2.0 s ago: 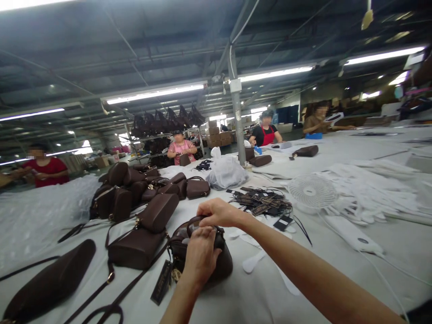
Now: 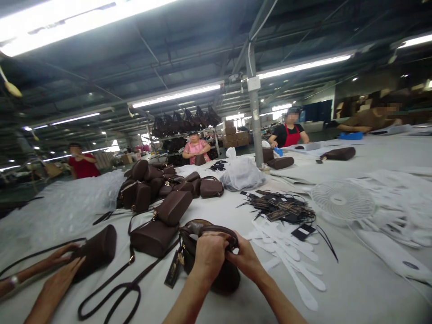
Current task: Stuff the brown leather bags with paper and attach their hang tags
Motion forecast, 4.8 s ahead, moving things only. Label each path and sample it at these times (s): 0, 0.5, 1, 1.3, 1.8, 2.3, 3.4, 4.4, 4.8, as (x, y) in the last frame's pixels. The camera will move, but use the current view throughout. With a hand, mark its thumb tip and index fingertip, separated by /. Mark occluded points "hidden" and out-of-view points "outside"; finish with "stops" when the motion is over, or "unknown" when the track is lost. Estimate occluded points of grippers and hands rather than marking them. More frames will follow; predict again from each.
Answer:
brown leather zip bag: (211, 257) (214, 265) (231, 269) (248, 271) (235, 266) (233, 267) (233, 271) (232, 266) (235, 263)
left hand: (224, 241)/(229, 241) (211, 241)/(213, 243) (210, 248)/(208, 255) (212, 250)/(210, 256) (212, 271)/(216, 254) (221, 272)/(221, 255) (225, 274)/(230, 248) (229, 267)/(227, 246) (230, 264)/(231, 251)
right hand: (224, 251)/(225, 245) (225, 258)/(228, 254) (253, 265)/(254, 262) (275, 253)/(274, 249) (229, 271)/(225, 252) (234, 250)/(232, 257) (232, 249)/(235, 258) (232, 253)/(229, 259) (232, 252)/(230, 258)

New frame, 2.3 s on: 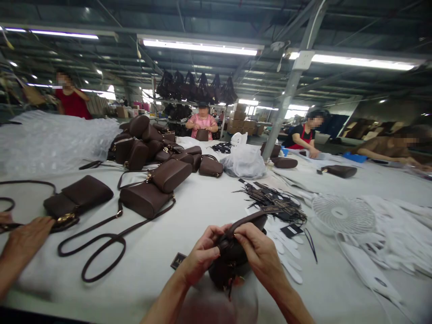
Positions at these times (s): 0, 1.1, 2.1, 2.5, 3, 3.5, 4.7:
brown leather zip bag: (234, 251) (234, 255) (232, 249) (235, 247) (239, 246) (240, 247) (237, 243)
left hand: (221, 253)/(222, 236) (227, 257)/(233, 232) (228, 249)/(229, 228) (228, 245)/(231, 234) (236, 251)/(238, 236) (238, 253)/(239, 240) (231, 251)/(232, 234)
right hand: (238, 235)/(234, 241) (239, 234)/(238, 243) (234, 237)/(231, 242) (236, 236)/(232, 241) (245, 238)/(238, 237) (253, 237)/(247, 244) (228, 244)/(235, 260)

